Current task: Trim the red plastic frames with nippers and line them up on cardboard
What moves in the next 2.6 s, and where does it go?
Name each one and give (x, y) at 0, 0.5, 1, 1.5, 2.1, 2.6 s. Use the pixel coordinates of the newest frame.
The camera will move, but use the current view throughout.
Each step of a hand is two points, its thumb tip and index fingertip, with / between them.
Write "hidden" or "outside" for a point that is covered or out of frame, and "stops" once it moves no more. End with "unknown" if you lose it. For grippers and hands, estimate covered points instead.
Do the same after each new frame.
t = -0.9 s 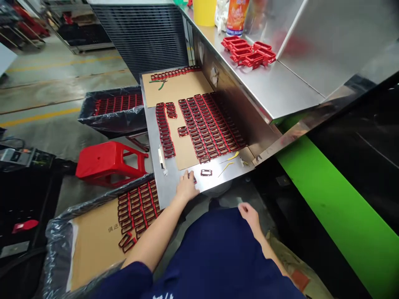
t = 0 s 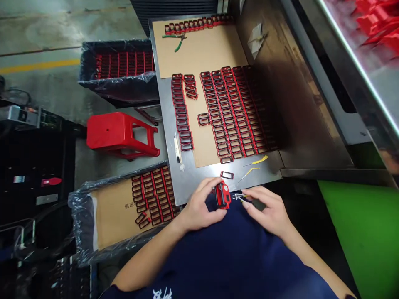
small metal nippers: (248, 200) (240, 199) (221, 207) (234, 194) (237, 202) (236, 203)
left hand: (222, 206)/(222, 178) (222, 207)/(220, 179) (224, 179)/(219, 198) (225, 211)/(224, 181) (226, 221)/(221, 183) (226, 219)/(219, 182)
right hand: (246, 200)/(242, 192) (238, 206)/(238, 205) (224, 212)/(226, 208) (242, 192)/(237, 195) (232, 213)/(232, 213) (232, 215)/(229, 212)

